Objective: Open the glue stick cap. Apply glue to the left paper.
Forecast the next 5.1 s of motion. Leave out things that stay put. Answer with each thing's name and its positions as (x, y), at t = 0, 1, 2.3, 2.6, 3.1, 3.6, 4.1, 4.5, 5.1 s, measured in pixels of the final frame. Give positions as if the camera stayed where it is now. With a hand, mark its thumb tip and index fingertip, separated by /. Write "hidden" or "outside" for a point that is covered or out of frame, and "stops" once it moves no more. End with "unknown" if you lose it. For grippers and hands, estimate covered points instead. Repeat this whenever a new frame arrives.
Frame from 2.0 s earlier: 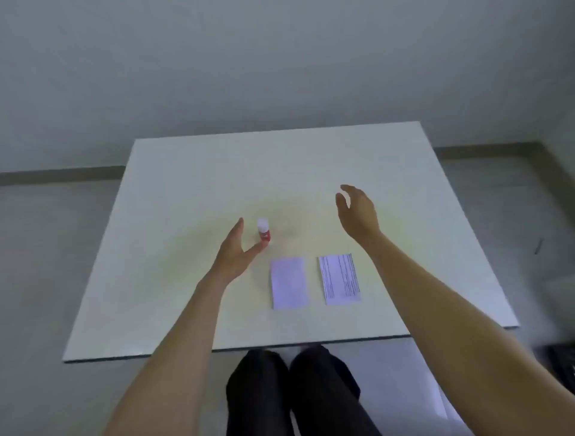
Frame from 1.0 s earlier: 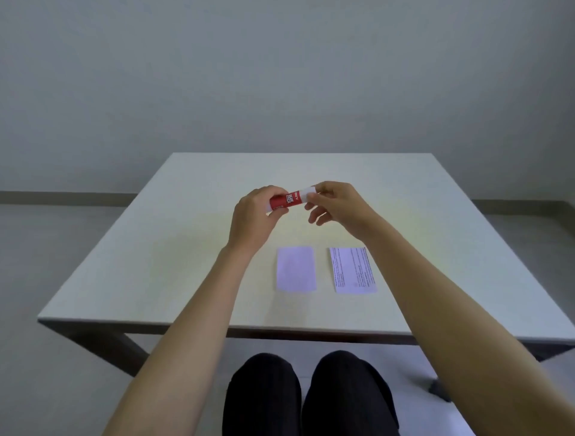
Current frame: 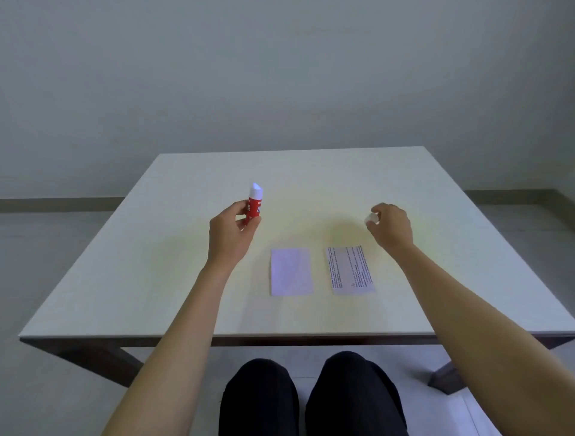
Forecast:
red glue stick: (254, 205) (306, 204) (328, 229) (301, 243) (302, 251) (311, 252) (328, 261) (326, 248) (289, 255)
left hand: (256, 218)/(256, 206) (316, 207)/(313, 203) (280, 276)/(276, 240) (283, 289)/(277, 247) stops
right hand: (373, 220)/(373, 214) (330, 204)/(316, 234) (328, 223)/(325, 224) (296, 245)/(294, 242) (296, 255)/(296, 254) (304, 258)/(305, 256) (325, 265)/(321, 265) (322, 250)/(319, 252) (286, 255)/(286, 258)

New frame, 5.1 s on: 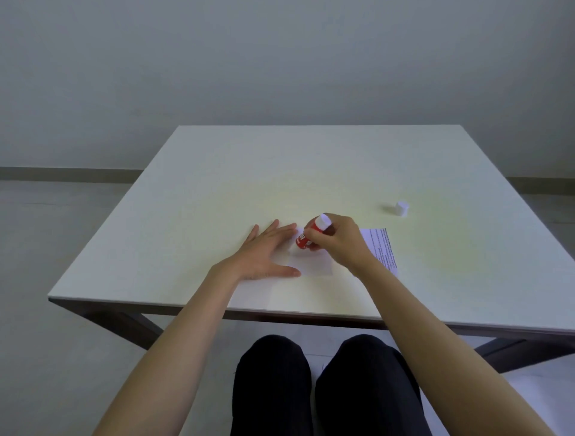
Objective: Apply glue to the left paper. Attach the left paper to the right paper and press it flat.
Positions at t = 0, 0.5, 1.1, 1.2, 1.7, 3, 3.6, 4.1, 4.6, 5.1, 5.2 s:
red glue stick: (311, 234) (326, 239) (336, 220) (325, 218) (277, 173) (269, 190) stops
blank white paper: (311, 256) (311, 256) (311, 256) (311, 256) (311, 256) (296, 265) (351, 215) (374, 228) (374, 250) stops
left hand: (300, 271)/(300, 226) (299, 272)/(294, 220) (305, 233)/(305, 209) (321, 223)/(321, 211) (279, 173)/(282, 186) (264, 190)/(216, 169) (298, 222)/(304, 228) (349, 227)/(351, 233) (353, 245)/(338, 230) stops
right hand: (308, 233)/(307, 237) (321, 238)/(320, 241) (344, 226)/(341, 225) (333, 224)/(330, 223) (333, 229)/(337, 220) (285, 330)/(296, 316) (383, 211)/(378, 214) (396, 234)/(394, 240) (391, 256)/(403, 266) stops

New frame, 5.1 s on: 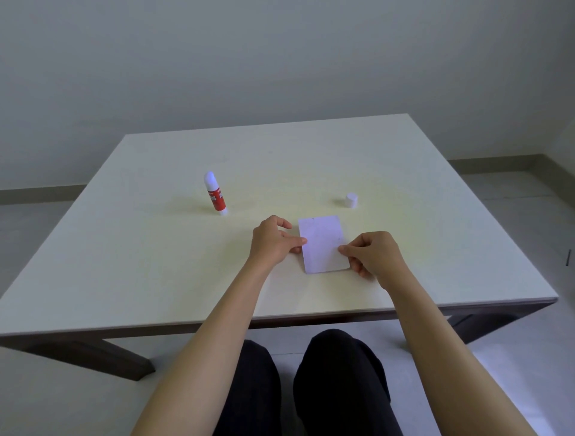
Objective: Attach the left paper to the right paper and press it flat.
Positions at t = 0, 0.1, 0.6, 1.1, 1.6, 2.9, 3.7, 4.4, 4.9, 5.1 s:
blank white paper: (323, 244) (324, 244) (324, 247) (322, 249) (300, 254) (294, 256) (264, 253) stops
left hand: (303, 241)/(289, 229) (304, 241)/(290, 229) (306, 244)/(290, 230) (306, 242)/(299, 222) (293, 248)/(275, 223) (305, 274)/(281, 244) (291, 268)/(289, 229) (292, 276)/(287, 226) (293, 278)/(288, 225) (290, 260)/(288, 229)
right hand: (342, 250)/(350, 258) (342, 251)/(351, 258) (346, 255)/(352, 260) (343, 252)/(346, 234) (320, 255)/(324, 253) (309, 246)/(313, 232) (304, 256)/(302, 228) (317, 232)/(305, 222) (319, 221)/(306, 220) (318, 226)/(311, 226)

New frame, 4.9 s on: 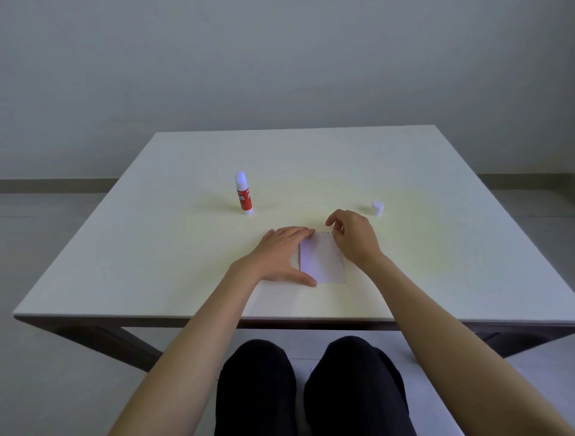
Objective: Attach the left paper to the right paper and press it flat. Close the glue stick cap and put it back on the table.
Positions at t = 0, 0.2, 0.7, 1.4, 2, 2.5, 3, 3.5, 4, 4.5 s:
left hand: (316, 281)/(312, 229) (314, 263)/(312, 232) (300, 273)/(298, 232) (297, 274)/(295, 229) (300, 277)/(295, 228) (299, 278)/(295, 228) (299, 279)/(295, 227) (299, 279)/(294, 228) (289, 242)/(282, 208) (259, 187)/(259, 201)
right hand: (344, 226)/(330, 224) (342, 231)/(335, 231) (304, 259)/(303, 233) (288, 275)/(293, 238) (302, 253)/(308, 223) (293, 288)/(300, 245) (285, 297)/(288, 253) (286, 292)/(288, 248) (309, 258)/(308, 224) (354, 225)/(342, 229)

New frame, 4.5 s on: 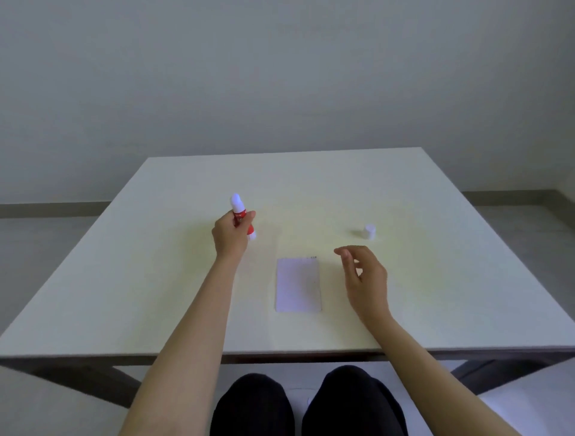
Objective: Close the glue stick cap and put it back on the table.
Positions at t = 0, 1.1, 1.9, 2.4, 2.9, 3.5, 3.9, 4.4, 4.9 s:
red glue stick: (242, 217) (274, 221) (288, 221) (275, 225) (270, 235) (275, 242) (276, 246) (286, 251) (243, 219)
white glue stick cap: (369, 231) (369, 231) (369, 231) (369, 231) (350, 231) (293, 232) (296, 237) (308, 242) (240, 202)
left hand: (251, 214)/(251, 228) (281, 206)/(286, 212) (295, 213)/(298, 218) (292, 228)/(272, 223) (279, 240)/(273, 230) (280, 246)/(277, 230) (280, 250)/(281, 233) (293, 259)/(293, 247) (254, 224)/(244, 224)
right hand: (347, 251)/(335, 255) (285, 241)/(291, 245) (292, 244)/(307, 246) (293, 243)/(310, 225) (354, 230)/(352, 220) (300, 230)/(295, 221) (289, 236)/(290, 230) (312, 220)/(323, 260) (342, 255)/(340, 279)

